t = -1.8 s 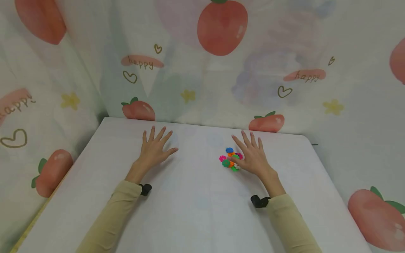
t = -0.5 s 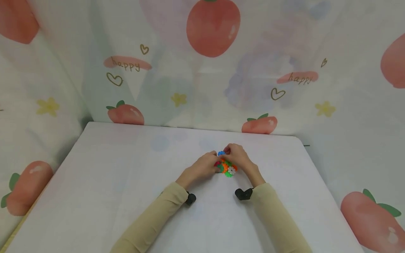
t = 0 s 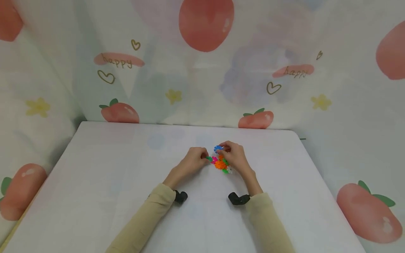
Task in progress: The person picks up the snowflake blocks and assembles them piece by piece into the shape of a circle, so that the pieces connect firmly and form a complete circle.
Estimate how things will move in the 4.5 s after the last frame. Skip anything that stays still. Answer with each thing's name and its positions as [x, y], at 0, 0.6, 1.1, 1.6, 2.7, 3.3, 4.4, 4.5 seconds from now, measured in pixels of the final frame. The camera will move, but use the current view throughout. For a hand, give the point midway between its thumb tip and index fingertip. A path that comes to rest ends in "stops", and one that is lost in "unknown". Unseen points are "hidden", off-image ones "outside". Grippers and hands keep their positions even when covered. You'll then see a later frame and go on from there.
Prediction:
green snowflake block: [209, 159] [199, 156] [196, 158] [190, 159] [192, 164] [192, 168] [193, 171] [193, 171]
blue snowflake block: [218, 148] [204, 153] [201, 156] [192, 155] [194, 158] [195, 162] stops
left hand: [216, 160] [205, 157] [204, 158] [199, 156] [201, 159] stops
right hand: [225, 149] [211, 152] [207, 155] [217, 153] [213, 158] [210, 160] [224, 157] [228, 159]

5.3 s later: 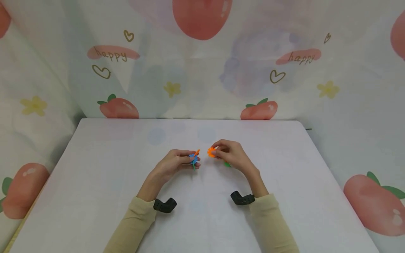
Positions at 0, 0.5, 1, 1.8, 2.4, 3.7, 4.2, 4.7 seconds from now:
green snowflake block: [194, 166] [195, 168] [194, 169] [192, 172] [194, 175] [195, 179] [191, 181] [189, 182]
blue snowflake block: [193, 160] [196, 162] [196, 164] [194, 167] [193, 168] [190, 173] [187, 175] [186, 175]
orange snowflake block: [197, 153] [200, 155] [202, 159] [199, 162] hidden [191, 167] [188, 167] [187, 168]
orange snowflake block: [212, 152] [207, 152] [209, 155] [203, 158] [197, 155] [190, 159] stops
light green snowflake block: hidden hidden hidden hidden [223, 156] [201, 158] [196, 156] [195, 157]
left hand: [204, 156] [205, 158] [205, 161] [204, 162] [205, 158] [198, 160] stops
right hand: [220, 151] [214, 150] [214, 152] [209, 154] [223, 150] [211, 156] [205, 156] [203, 156]

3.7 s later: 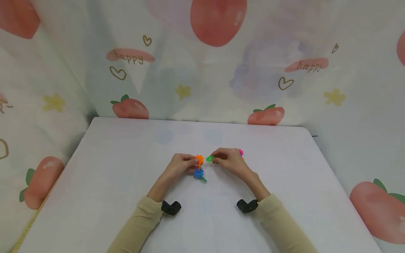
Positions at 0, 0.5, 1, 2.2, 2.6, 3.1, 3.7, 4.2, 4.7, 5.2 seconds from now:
light green snowflake block: [210, 159] [205, 157] [204, 158] [204, 161] [201, 157] [201, 157] [202, 157] [203, 158] stops
orange snowflake block: hidden hidden hidden hidden [230, 154] [231, 154] [219, 155] [209, 153] stops
right hand: [219, 158] [214, 157] [212, 157] [212, 159] [236, 153] [237, 154] [227, 154] [216, 151] [215, 152] [214, 154]

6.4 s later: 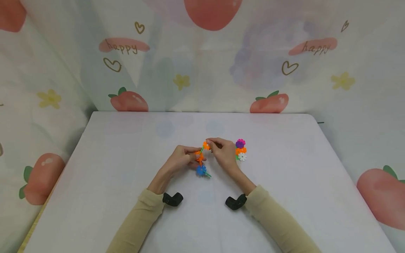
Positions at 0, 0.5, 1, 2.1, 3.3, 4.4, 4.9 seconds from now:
green snowflake block: [208, 175] [209, 172] [211, 169] [209, 180] [208, 180] [206, 184] [210, 177]
orange snowflake block: [201, 163] [200, 160] [202, 159] [201, 169] [200, 168] [199, 172] [199, 168]
orange snowflake block: [200, 157] [199, 154] [200, 153] [199, 162] [200, 163] [199, 165] [198, 162]
right hand: [214, 141] [215, 143] [216, 143] [215, 145] [214, 147] [213, 149] [234, 143]

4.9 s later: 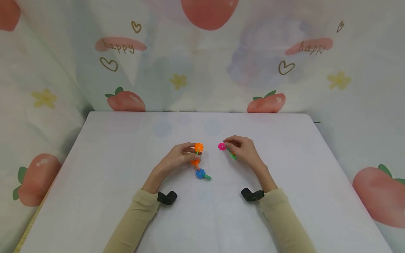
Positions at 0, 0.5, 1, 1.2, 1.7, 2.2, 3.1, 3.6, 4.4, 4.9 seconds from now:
orange snowflake block: [196, 168] [197, 173] [197, 172] [198, 172] [198, 174] [202, 172] [200, 173] stops
orange snowflake block: [196, 162] [193, 166] [194, 165] [194, 165] [194, 167] [198, 166] [195, 169] stops
light green snowflake block: [198, 155] [195, 159] [196, 158] [196, 158] [196, 160] [198, 158] [195, 161] stops
orange snowflake block: [199, 148] [197, 152] [197, 151] [198, 151] [198, 154] [198, 151] [196, 155] stops
pink snowflake block: [222, 146] [222, 146] [213, 147] [210, 148] [206, 150] [205, 146] [199, 149] stops
orange snowflake block: hidden hidden hidden hidden hidden hidden [234, 152] [236, 152] [213, 145] [207, 147]
right hand: [231, 143] [231, 146] [221, 147] [217, 148] [214, 151] [218, 146] [243, 152] [242, 153] [220, 145] [213, 145]

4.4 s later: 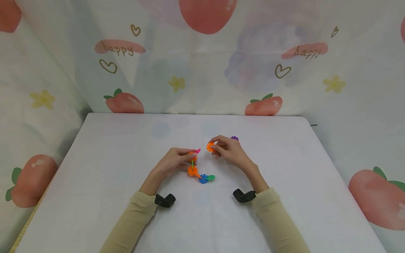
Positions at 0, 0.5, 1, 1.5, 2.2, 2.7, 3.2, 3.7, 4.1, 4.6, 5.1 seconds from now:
orange snowflake block: [193, 157] [193, 158] [194, 159] [194, 158] [194, 158] [194, 160] [195, 155] [189, 162] stops
pink snowflake block: [197, 151] [197, 153] [199, 153] [198, 153] [198, 153] [198, 155] [198, 149] [191, 152] [188, 154] [190, 157] [191, 158]
orange snowflake block: [211, 147] [204, 148] [206, 148] [206, 148] [205, 148] [205, 150] [203, 145] [193, 147] [190, 148] [192, 151] [194, 152]
white snowflake block: [234, 160] [234, 160] [234, 160] [234, 160] [234, 160] [234, 160] [234, 160] [234, 160] [230, 160] [215, 156] [200, 151]
right hand: [218, 147] [211, 147] [211, 146] [211, 146] [211, 146] [210, 147] [213, 140] [240, 156] [238, 161] [224, 154] [210, 150]

